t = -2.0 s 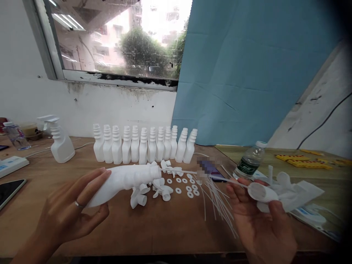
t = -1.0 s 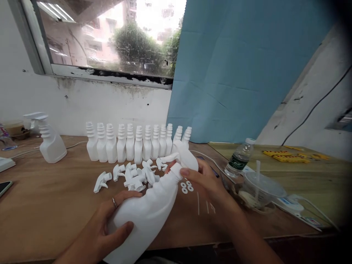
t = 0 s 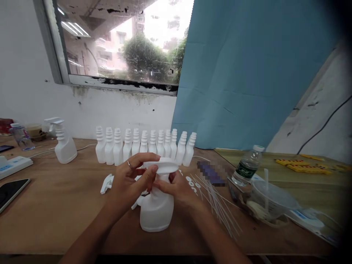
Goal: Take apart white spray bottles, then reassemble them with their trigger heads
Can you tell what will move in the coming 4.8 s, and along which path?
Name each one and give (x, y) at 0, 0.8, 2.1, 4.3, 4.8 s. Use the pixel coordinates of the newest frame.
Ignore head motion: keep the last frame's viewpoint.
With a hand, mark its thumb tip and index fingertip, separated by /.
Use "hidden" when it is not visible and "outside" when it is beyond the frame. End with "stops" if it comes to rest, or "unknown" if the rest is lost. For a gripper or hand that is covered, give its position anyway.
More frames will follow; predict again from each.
white spray bottle body: (157, 210) (159, 217) (170, 221) (78, 150) (78, 150)
white trigger spray head: (162, 167) (163, 170) (171, 170) (70, 125) (69, 124)
left hand: (155, 167)/(157, 159) (154, 167)/(154, 161) (143, 190)/(138, 163) (83, 154)/(65, 157) (117, 179)/(118, 174)
right hand: (154, 182)/(154, 175) (153, 178)/(153, 167) (158, 190)/(151, 180) (202, 196)/(193, 193) (202, 201)/(191, 198)

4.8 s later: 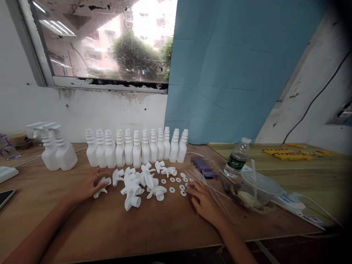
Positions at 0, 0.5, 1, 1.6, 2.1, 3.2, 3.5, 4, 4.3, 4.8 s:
white trigger spray head: (102, 186) (100, 184) (141, 216) (142, 220) (147, 219) (150, 217) (150, 217) (147, 218) stops
small white ring washer: hidden (186, 197) (178, 203) (146, 218) (149, 216) hidden hidden hidden hidden hidden
thin translucent dip tube: hidden hidden hidden hidden hidden hidden (199, 157) (167, 163) (165, 166) (161, 167)
left hand: (109, 181)/(110, 177) (105, 180)/(104, 176) (136, 213)/(138, 205) (145, 225)/(147, 216) (146, 227)/(154, 218) (145, 225)/(151, 216) (145, 225)/(148, 207) (145, 226)/(151, 210) stops
right hand: (195, 196)/(184, 194) (191, 196)/(186, 198) (181, 202)/(180, 206) (154, 225)/(145, 225) (153, 227)/(147, 219) (195, 185)/(196, 191) (199, 168)/(197, 168) (159, 176)/(159, 189) (158, 180)/(158, 194) (154, 183)/(153, 198)

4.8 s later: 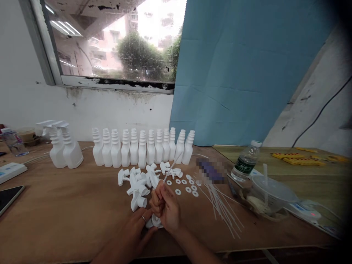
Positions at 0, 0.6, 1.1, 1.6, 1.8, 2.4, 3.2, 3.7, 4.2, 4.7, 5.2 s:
white spray bottle body: (98, 150) (98, 150) (98, 150) (90, 148) (87, 148) (100, 167) (139, 202) (166, 215) (158, 225) (159, 225) (161, 225)
white trigger spray head: (155, 221) (152, 229) (179, 203) (202, 190) (208, 190) (213, 191) (208, 181) (187, 170) (156, 172) (158, 173) (160, 173)
thin translucent dip tube: (171, 169) (150, 187) hidden hidden hidden hidden (186, 193) hidden hidden hidden hidden
left hand: (154, 228)/(159, 213) (153, 229)/(156, 219) (135, 199)/(136, 190) unknown
right hand: (164, 186)/(162, 200) (148, 201)/(145, 199) (180, 206)/(181, 200) (202, 193)/(202, 188) (207, 192)/(208, 185) (209, 196)/(214, 188) (208, 186)/(209, 168) (186, 174)/(176, 171) (144, 183)/(145, 165) (146, 188)/(148, 175) (145, 186)/(149, 167)

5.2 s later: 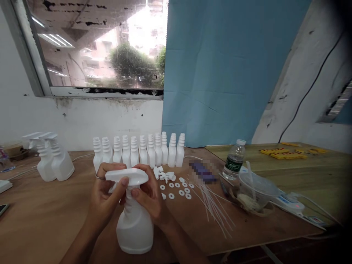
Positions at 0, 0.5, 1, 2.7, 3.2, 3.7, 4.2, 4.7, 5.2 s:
white spray bottle body: (135, 228) (134, 225) (135, 228) (72, 163) (68, 163) (66, 166) stops
white trigger spray head: (129, 177) (128, 176) (128, 181) (61, 139) (56, 138) (53, 139) stops
white trigger spray head: (130, 208) (130, 208) (130, 208) (130, 208) (130, 208) (130, 208) (130, 212) (145, 219) (147, 220)
small white ring washer: (172, 196) (172, 196) (172, 196) (172, 196) (172, 196) (172, 196) (171, 201) (168, 205) (148, 219)
left hand: (126, 175)/(120, 172) (125, 176)/(119, 172) (117, 185)/(119, 167) (75, 165)/(69, 159) (73, 167)/(58, 159) (115, 188)/(118, 181) (129, 202)/(138, 195) (142, 223)/(147, 209) (142, 217)/(148, 213)
right hand: (126, 192)/(133, 172) (126, 193)/(128, 178) (124, 207)/(125, 180) (171, 203)/(167, 205) unknown

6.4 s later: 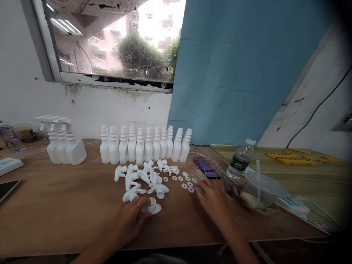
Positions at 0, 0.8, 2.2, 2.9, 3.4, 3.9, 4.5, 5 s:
white spray bottle body: (105, 147) (105, 147) (105, 147) (105, 147) (105, 147) (107, 153) (112, 164) (140, 186)
white trigger spray head: (152, 208) (152, 208) (149, 211) (156, 209) (257, 174) (287, 185) (304, 193) (220, 183)
thin translucent dip tube: hidden (169, 163) (157, 171) (155, 175) (220, 165) (217, 166) (198, 170) (185, 185)
left hand: (148, 214)/(150, 207) (147, 215)/(152, 200) (148, 216)/(152, 202) (158, 215)/(158, 198) (104, 146)/(99, 137) unknown
right hand: (195, 189)/(193, 190) (168, 168)/(163, 179) (157, 173)/(158, 189) (173, 206)/(158, 193) (236, 173)/(240, 166) (264, 182)/(256, 173) (288, 193)/(272, 179) (206, 190)/(200, 177)

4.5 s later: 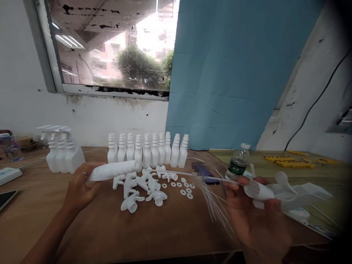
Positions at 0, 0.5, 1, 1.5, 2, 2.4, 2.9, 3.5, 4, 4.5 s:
white spray bottle body: (110, 171) (137, 192) (151, 207) (145, 210) (144, 212) (145, 214) (145, 213) (146, 222) (122, 220) (85, 161)
white trigger spray head: (283, 194) (209, 187) (160, 163) (146, 165) (145, 166) (145, 168) (145, 166) (144, 174) (114, 174) (76, 136)
thin translucent dip tube: (193, 175) (180, 190) hidden hidden hidden hidden hidden hidden hidden hidden
left hand: (99, 177)/(104, 166) (118, 197)/(125, 183) (141, 215)/(149, 191) (145, 164)/(148, 153) (143, 165)/(146, 155) (144, 167)/(147, 156) (140, 167)/(144, 159) (143, 226)/(144, 201) (114, 228)/(113, 211) (90, 160)/(79, 159)
right hand: (273, 194)/(259, 182) (199, 194)/(194, 182) (158, 173)/(153, 174) (150, 175)/(144, 177) (144, 178)/(146, 161) (145, 179)/(143, 167) (146, 179)/(141, 181) (136, 198)/(134, 189) (129, 218)/(131, 174) (178, 195)/(176, 185)

